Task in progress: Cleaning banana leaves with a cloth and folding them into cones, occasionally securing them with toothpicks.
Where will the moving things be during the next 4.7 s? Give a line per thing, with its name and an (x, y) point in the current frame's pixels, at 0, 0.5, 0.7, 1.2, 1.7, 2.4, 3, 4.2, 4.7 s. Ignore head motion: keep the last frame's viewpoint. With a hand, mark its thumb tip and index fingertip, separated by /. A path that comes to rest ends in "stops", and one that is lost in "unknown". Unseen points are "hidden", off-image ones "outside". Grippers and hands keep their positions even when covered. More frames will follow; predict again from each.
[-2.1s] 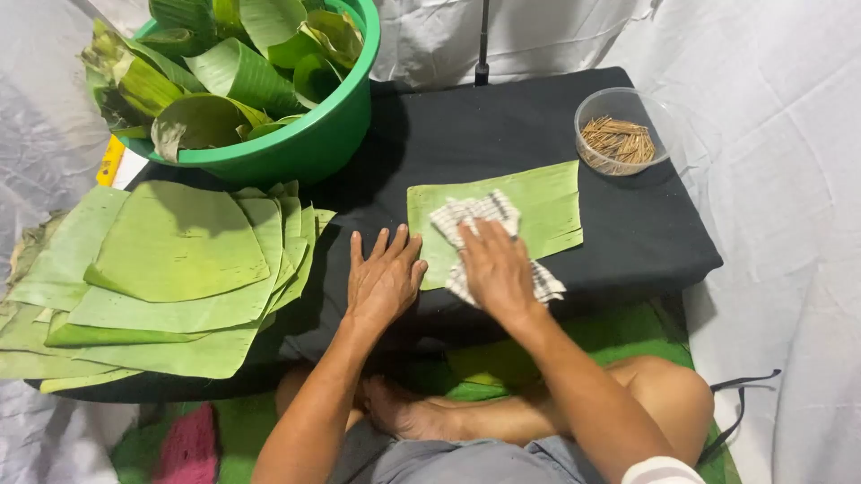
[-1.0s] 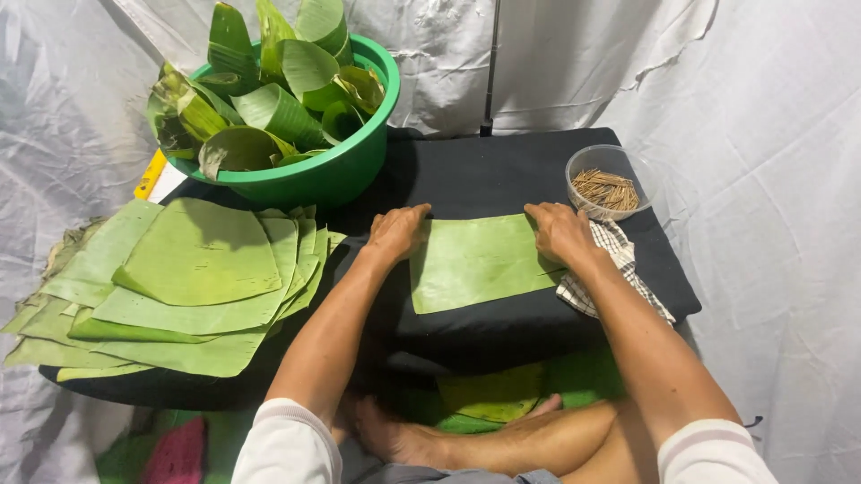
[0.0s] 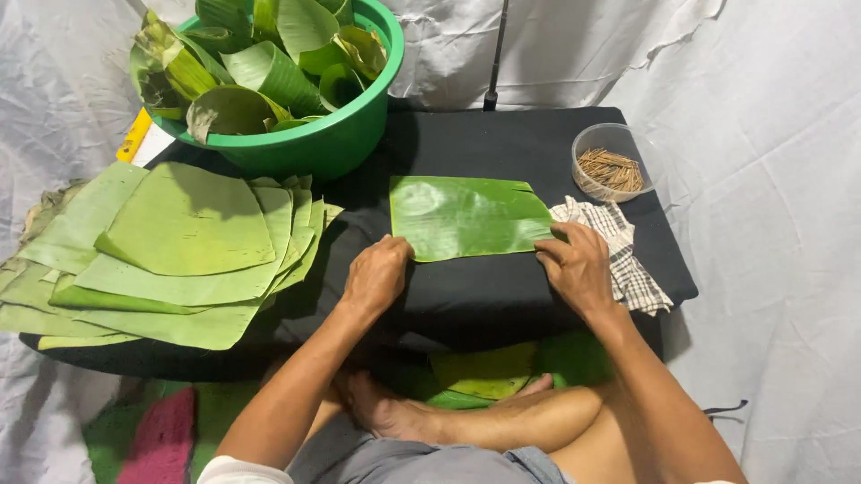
rectangular banana leaf piece: (471, 218) (478, 230) (479, 233) (487, 236) (472, 240) (484, 240) (486, 238) (482, 240) (489, 234)
white checkered cloth: (616, 253) (609, 258) (643, 231) (439, 238) (544, 217) (454, 214) (513, 205) (553, 220) (458, 247)
left hand: (403, 252)/(407, 261) (403, 263)/(409, 271) (405, 273)/(410, 271) (409, 285)/(403, 253) (415, 284)/(405, 250) stops
right hand: (539, 256)/(539, 246) (608, 259)/(608, 244) (659, 241)/(666, 222) (419, 251)/(418, 223) (524, 229)/(530, 205) (447, 216)/(440, 198) (491, 209)/(494, 189) (537, 210)/(535, 196) (436, 253)/(436, 233)

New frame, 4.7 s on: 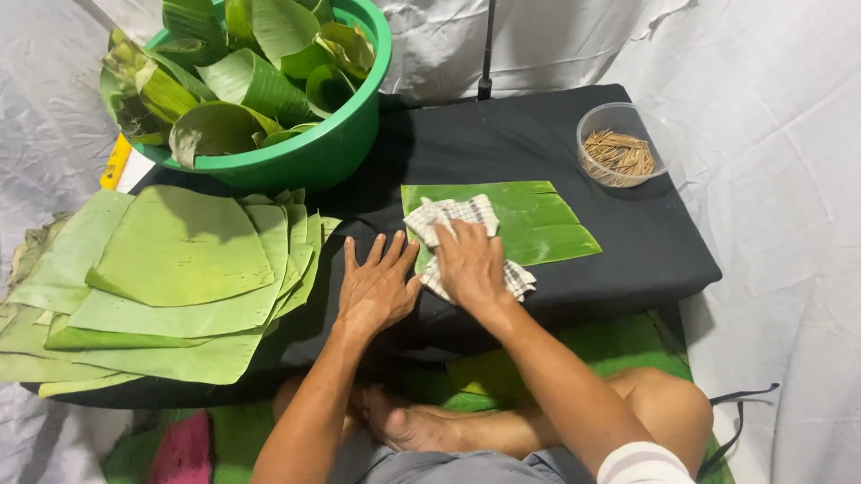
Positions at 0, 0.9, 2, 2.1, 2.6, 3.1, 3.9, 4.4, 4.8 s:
rectangular banana leaf piece: (495, 226) (491, 229) (491, 233) (488, 237) (498, 234) (492, 236) (478, 226) (479, 235) (457, 241)
white checkered cloth: (465, 245) (447, 263) (475, 222) (523, 218) (658, 240) (639, 237) stops
left hand: (420, 278)/(411, 244) (415, 281)/(409, 249) (418, 281)/(406, 250) (418, 280)/(407, 249) (426, 243)/(420, 217) (413, 215)/(416, 191) (395, 245)/(405, 239) (413, 238)/(365, 201) (404, 225)/(369, 186)
right hand: (440, 249)/(438, 228) (427, 265)/(421, 243) (455, 222)/(443, 207) (500, 217)/(490, 199) (570, 209)/(560, 191) (525, 214)/(520, 181) (535, 266)/(517, 258) (530, 278)/(516, 267) (510, 281)/(513, 256)

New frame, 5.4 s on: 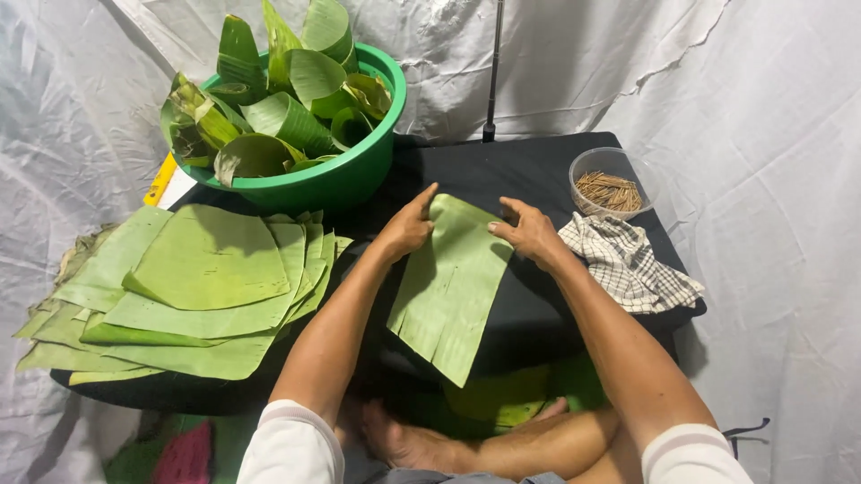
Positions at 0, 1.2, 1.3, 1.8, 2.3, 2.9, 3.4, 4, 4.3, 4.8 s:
rectangular banana leaf piece: (452, 285) (482, 244) (479, 247) (478, 249) (475, 283) (489, 256) (478, 256) (474, 264) (485, 254) (486, 253)
left hand: (430, 227)/(438, 182) (404, 266)/(412, 231) (401, 264)/(395, 223) (406, 251)/(384, 224) (399, 241)/(388, 205) (501, 334)/(487, 270) (443, 316)/(462, 300) (428, 297)/(440, 304) (420, 272)/(405, 243) (427, 276)/(387, 256)
right hand: (489, 229)/(502, 202) (546, 257)/(561, 243) (543, 262)/(560, 246) (541, 266)/(556, 249) (556, 270)/(561, 259) (550, 276)/(563, 266) (522, 276)/(529, 269) (511, 283)/(528, 265) (513, 278)/(532, 265) (501, 283)/(511, 271)

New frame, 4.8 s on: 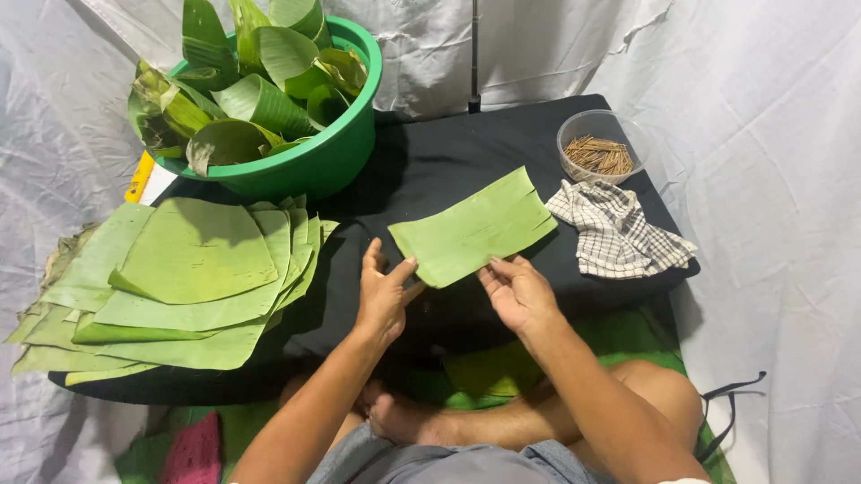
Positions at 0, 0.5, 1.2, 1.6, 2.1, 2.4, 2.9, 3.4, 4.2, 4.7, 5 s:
rectangular banana leaf piece: (474, 230) (456, 238) (464, 244) (466, 244) (468, 250) (476, 246) (462, 253) (473, 254) (472, 258) (475, 255) (477, 265)
left hand: (415, 258)/(374, 240) (385, 263)/(368, 221) (388, 266)/(374, 218) (391, 269)/(379, 215) (385, 262)/(370, 216) (456, 260)/(464, 240) (448, 212)/(449, 199) (456, 233)/(475, 224) (460, 231)/(478, 224) (464, 229)/(485, 216) (447, 262)/(469, 230)
right hand: (491, 259)/(501, 247) (555, 219)/(532, 237) (538, 232)/(537, 220) (535, 231)/(537, 215) (533, 231)/(532, 215) (532, 222)/(532, 208) (520, 257)/(491, 249) (545, 272)/(532, 223) (529, 246)/(523, 253) (519, 249)/(519, 249) (525, 259)/(521, 251)

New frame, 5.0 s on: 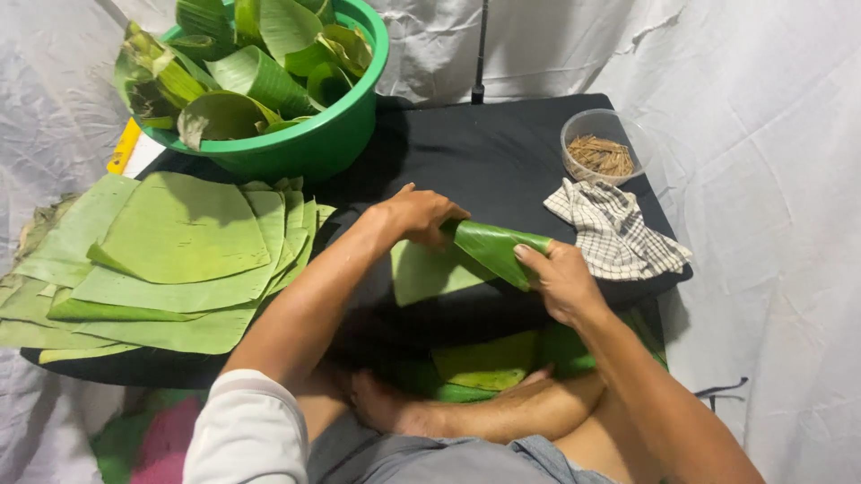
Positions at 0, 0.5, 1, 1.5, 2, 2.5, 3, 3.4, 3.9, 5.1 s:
rectangular banana leaf piece: (471, 257) (509, 280) (516, 330) (501, 334) (495, 223) (487, 226) (479, 244) (474, 253) (454, 241) (446, 234)
left hand: (440, 252)/(464, 221) (469, 293)/(500, 277) (454, 342)/(494, 323) (458, 319)/(507, 297) (481, 239)/(465, 193) (467, 243)/(467, 215) (469, 246)/(479, 186) (475, 267)/(482, 189) (455, 239)/(435, 178) (456, 247)/(438, 187)
right hand: (521, 253)/(517, 244) (567, 273)/(559, 262) (589, 331)/(600, 329) (576, 321)/(570, 301) (520, 272)/(513, 245) (496, 235)/(485, 227) (484, 231)/(484, 215) (477, 227)/(479, 221) (462, 272)/(467, 231) (472, 252)/(467, 235)

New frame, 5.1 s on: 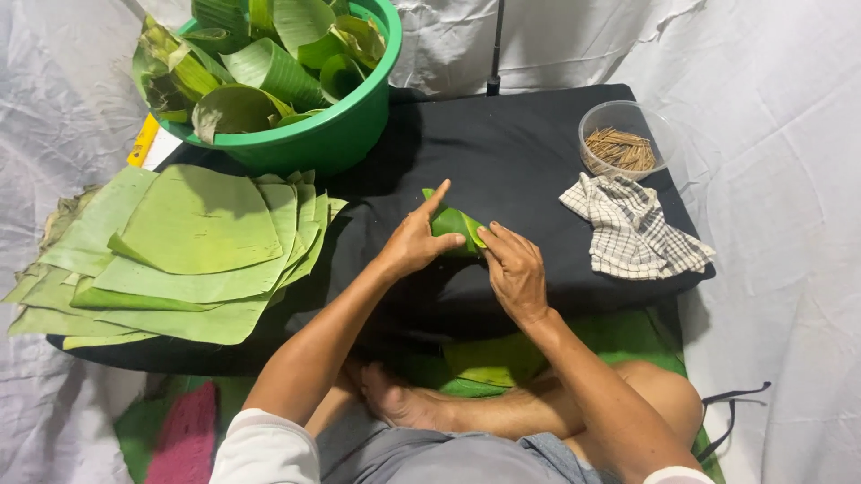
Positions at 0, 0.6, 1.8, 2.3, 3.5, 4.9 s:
left hand: (466, 242)/(449, 181) (471, 235)/(437, 191) (446, 226)/(411, 179) (445, 273)/(433, 187) (454, 232)/(421, 193) (468, 233)/(428, 173)
right hand: (483, 248)/(478, 230) (475, 249)/(472, 230) (492, 252)/(487, 236) (496, 251)/(489, 235) (480, 258)/(474, 241) (495, 239)/(499, 223)

